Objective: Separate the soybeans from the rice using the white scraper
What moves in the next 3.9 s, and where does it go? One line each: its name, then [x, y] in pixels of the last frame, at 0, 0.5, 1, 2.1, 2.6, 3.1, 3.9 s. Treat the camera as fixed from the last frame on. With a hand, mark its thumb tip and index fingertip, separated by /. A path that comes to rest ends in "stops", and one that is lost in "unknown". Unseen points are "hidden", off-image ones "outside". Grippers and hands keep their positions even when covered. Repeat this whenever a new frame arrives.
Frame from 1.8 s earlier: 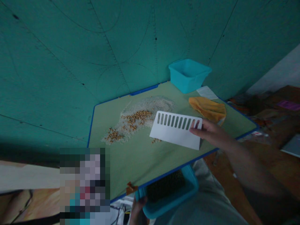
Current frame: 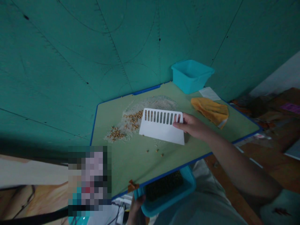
white slotted scraper: [162, 126] [166, 117] [165, 116] [151, 133] [153, 146] [155, 160] [157, 162]
left hand: [140, 195]/[137, 188] [140, 195]/[141, 189] [142, 196]/[142, 189] [140, 196]/[138, 195] [138, 199]/[137, 188] [138, 198]/[139, 191] [140, 198]/[141, 183]
right hand: [173, 125]/[173, 122] [176, 117]/[177, 116] [176, 115]/[178, 114] [162, 131]/[162, 128] [165, 142]/[166, 139] [169, 155]/[171, 150] [173, 156]/[176, 153]

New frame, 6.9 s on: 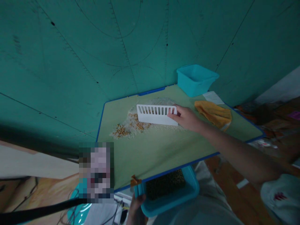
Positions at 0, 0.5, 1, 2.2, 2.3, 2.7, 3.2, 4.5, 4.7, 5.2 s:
white slotted scraper: [157, 115] [158, 124] [161, 137] [174, 146] [175, 148] [180, 158] [165, 140] [170, 111] [172, 94] [165, 100]
pile of rice and soybeans: [143, 125] [148, 114] [149, 117] [149, 117] [149, 117] [149, 117] [149, 117] [149, 117] [149, 117] [148, 119]
right hand: [169, 115]/[171, 116] [170, 124]/[172, 124] [176, 137]/[175, 137] [186, 142]/[183, 139] [188, 144]/[186, 142] [192, 153]/[193, 152] [178, 139]/[176, 135] [182, 112]/[181, 108] [179, 94]/[178, 90] [171, 99]/[172, 98]

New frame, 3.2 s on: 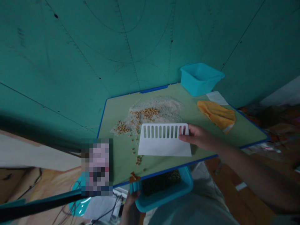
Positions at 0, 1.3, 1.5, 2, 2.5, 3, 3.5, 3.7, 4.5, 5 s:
white slotted scraper: [165, 139] [172, 110] [174, 93] [167, 99] [164, 99] [169, 100] [162, 101] [166, 94] [147, 141] [153, 151]
right hand: [178, 138]/[177, 135] [184, 111]/[183, 107] [181, 93]/[181, 89] [174, 98]/[174, 97] [173, 98]/[173, 96] [175, 99]/[176, 98] [170, 100]/[170, 97] [175, 95]/[176, 92] [161, 137]/[161, 134] [166, 143]/[166, 141]

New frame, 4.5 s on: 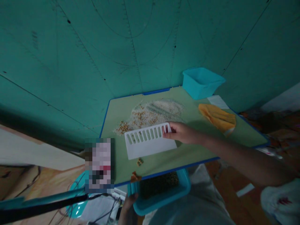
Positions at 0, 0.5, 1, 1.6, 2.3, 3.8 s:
white slotted scraper: [150, 141] [155, 151] [160, 154] [167, 155] [151, 142] [178, 169]
right hand: [163, 138]/[163, 135] [168, 144]/[168, 142] [173, 149]/[172, 147] [181, 149]/[182, 148] [164, 140]/[166, 141] [189, 168]/[187, 169]

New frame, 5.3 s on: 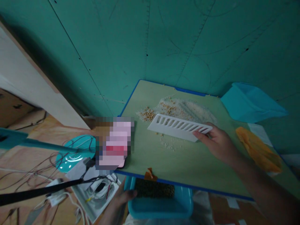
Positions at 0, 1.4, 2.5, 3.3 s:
white slotted scraper: [178, 128] [181, 143] [194, 171] [200, 151]
pile of rice and soybeans: [176, 112] [182, 117] stops
left hand: [134, 191]/[136, 167] [136, 190]/[140, 171] [137, 189]/[140, 177] [140, 189]/[140, 167]
right hand: [194, 132]/[192, 131] [200, 150]/[198, 150] [216, 174]/[212, 176] [221, 155]/[217, 152]

